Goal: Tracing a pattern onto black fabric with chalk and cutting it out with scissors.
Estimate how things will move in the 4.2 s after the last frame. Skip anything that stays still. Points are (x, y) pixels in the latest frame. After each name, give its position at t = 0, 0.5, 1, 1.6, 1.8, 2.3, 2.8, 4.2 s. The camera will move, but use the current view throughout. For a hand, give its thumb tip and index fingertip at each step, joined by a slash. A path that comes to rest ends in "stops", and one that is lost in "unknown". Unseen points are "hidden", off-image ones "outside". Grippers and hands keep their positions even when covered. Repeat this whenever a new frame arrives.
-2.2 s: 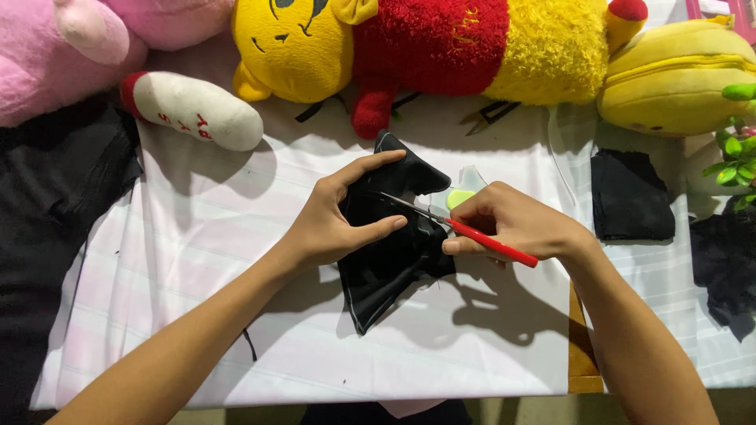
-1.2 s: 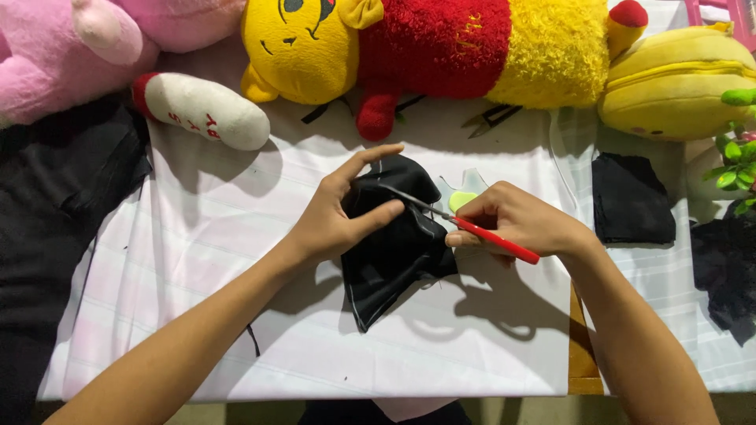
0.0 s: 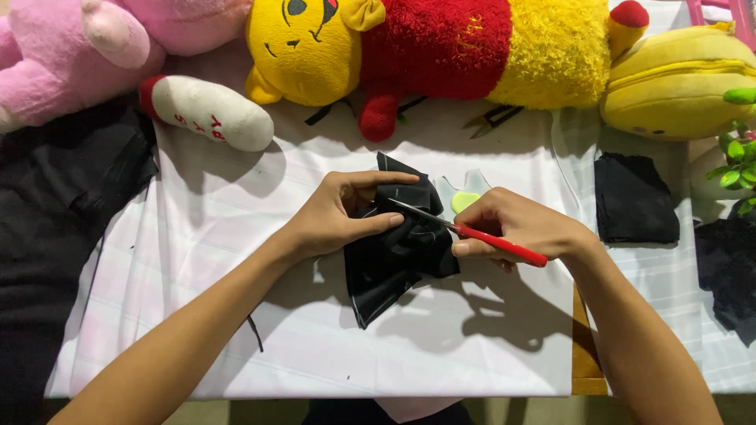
red-handled scissors: (464, 230) (464, 232) (462, 230) (473, 181) (472, 184) (495, 184) (472, 191) (469, 200)
left hand: (404, 218)/(417, 175) (403, 223)/(420, 177) (402, 224)/(417, 168) (405, 207)/(388, 120) (417, 225)/(418, 149) (411, 221)/(391, 133) (387, 215)/(400, 167) (404, 225)/(417, 239)
right hand: (447, 255)/(488, 259) (447, 256)/(488, 262) (446, 252)/(490, 262) (462, 174)/(439, 212) (455, 183)/(451, 211) (458, 199)/(456, 212) (434, 216)/(441, 221) (430, 214)/(440, 208)

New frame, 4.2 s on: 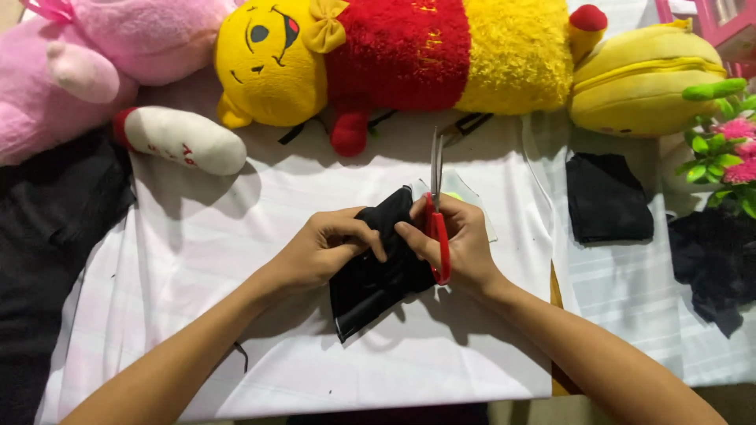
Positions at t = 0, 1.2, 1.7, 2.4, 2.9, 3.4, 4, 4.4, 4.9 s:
red-handled scissors: (436, 213) (431, 225) (435, 205) (436, 208) (412, 231) (423, 230) (423, 230) (420, 232) (443, 241)
left hand: (375, 239)/(386, 253) (364, 235)/(384, 226) (361, 211)/(367, 195) (374, 227)/(370, 187) (380, 240)/(379, 193) (379, 240)/(380, 223) (377, 233)/(395, 225) (366, 227)/(375, 215) (363, 217)/(362, 194)
right hand: (398, 227)/(409, 221) (397, 232)/(401, 212) (404, 221)/(405, 213) (411, 224)/(418, 228) (389, 264)/(401, 244) (400, 257)/(407, 242) (403, 259)/(403, 246) (396, 250)/(397, 239) (432, 268)/(446, 270)

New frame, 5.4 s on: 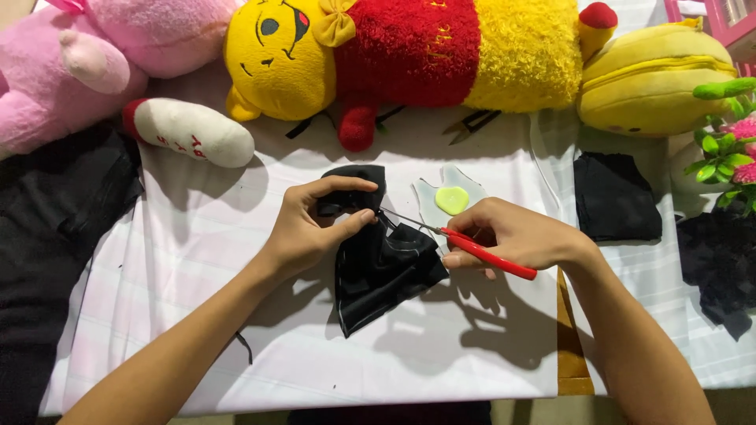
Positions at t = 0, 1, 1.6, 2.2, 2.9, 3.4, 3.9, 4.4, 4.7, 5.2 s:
red-handled scissors: (455, 237) (449, 234) (448, 237) (445, 246) (445, 249) (448, 248) (448, 248) (445, 247) stops
left hand: (373, 216)/(375, 185) (365, 209)/(375, 181) (369, 218)/(374, 188) (373, 232)/(384, 198) (372, 233)/(387, 198) (371, 232)/(384, 194) (372, 233)/(387, 194) stops
right hand: (442, 265)/(458, 270) (435, 261)/(453, 268) (437, 262)/(456, 269) (436, 271)/(460, 275) (434, 273)/(467, 279) (437, 272)/(468, 281) (436, 269)/(468, 278) (435, 270)/(474, 277) (432, 273)/(468, 282) (427, 275)/(466, 283)

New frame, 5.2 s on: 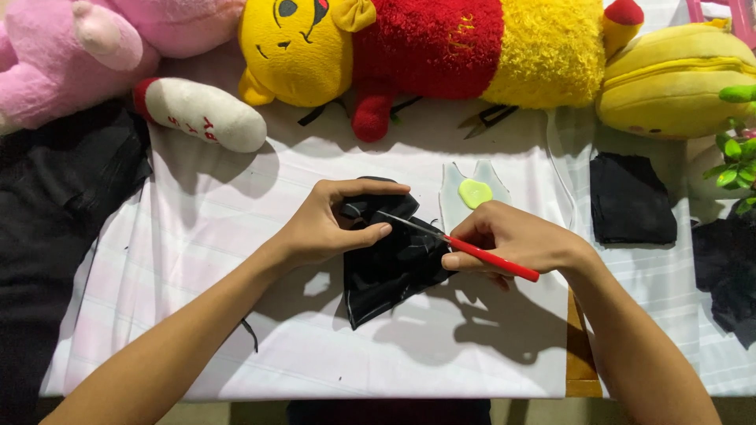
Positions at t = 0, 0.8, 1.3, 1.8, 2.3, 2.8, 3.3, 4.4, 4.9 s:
red-handled scissors: (456, 242) (457, 242) (458, 241) (454, 241) (453, 242) (460, 210) (447, 216) (455, 231) (459, 237)
chalk-marked black fabric piece: (387, 255) (387, 255) (389, 255) (387, 255) (386, 255) (386, 243) (385, 237) (383, 253) (383, 255)
left hand: (390, 227)/(403, 184) (387, 224)/(403, 179) (387, 224)/(402, 176) (389, 225)/(403, 177) (389, 222)/(404, 173) (369, 176)/(357, 127) (360, 168)/(350, 161) (385, 197)/(383, 144) (396, 213)/(397, 155)
right hand: (440, 269)/(480, 278) (444, 264)/(478, 274) (440, 265)/(476, 277) (437, 263)/(472, 276) (439, 263)/(476, 274) (435, 215)/(468, 253) (423, 213)/(447, 259) (442, 252)/(467, 271) (445, 260)/(475, 273)

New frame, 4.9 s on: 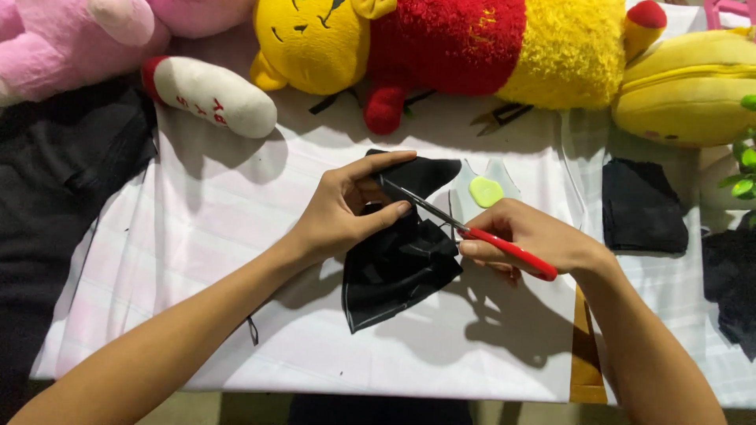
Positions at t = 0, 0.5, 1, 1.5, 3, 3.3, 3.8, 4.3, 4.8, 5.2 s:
red-handled scissors: (471, 233) (465, 232) (464, 233) (460, 232) (460, 226) (461, 226) (463, 225) (472, 203) (500, 182) (501, 180)
left hand: (410, 205)/(414, 145) (414, 211)/(417, 149) (413, 214)/(416, 153) (412, 213)/(415, 150) (399, 187)/(413, 146) (402, 182)/(412, 155) (398, 186)/(395, 131) (378, 166)/(376, 121) (403, 204)/(412, 161) (415, 212)/(418, 151)
right hand: (457, 255)/(486, 271) (447, 254)/(481, 271) (443, 251)/(477, 272) (439, 252)/(477, 272) (442, 245)/(478, 271) (442, 242)/(479, 270) (445, 241)/(480, 264) (467, 200)/(441, 236) (451, 190)/(450, 215) (450, 193)/(451, 215)

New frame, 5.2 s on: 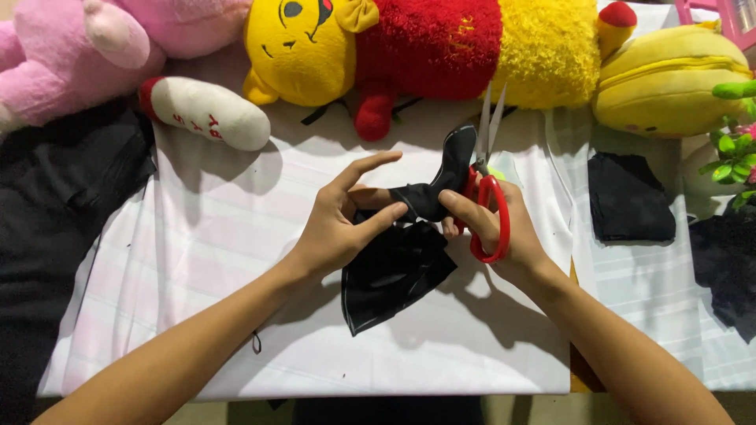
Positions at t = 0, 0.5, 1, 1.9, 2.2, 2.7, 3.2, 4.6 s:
red-handled scissors: (484, 176) (484, 170) (462, 200) (445, 221) (445, 220) (443, 218) (443, 219) (520, 160)
left hand: (404, 211)/(403, 153) (396, 198)/(394, 168) (387, 183)/(382, 156) (377, 178)/(374, 142) (378, 179)/(377, 144) (380, 181)/(377, 142) (362, 165)/(366, 141) (399, 198)/(381, 137)
right hand: (436, 191)/(439, 213) (446, 182)/(439, 191) (442, 206)/(436, 229) (430, 236)/(448, 266) (427, 231)/(447, 265) (426, 229)/(444, 264) (425, 228)/(443, 262) (483, 170)/(472, 181)

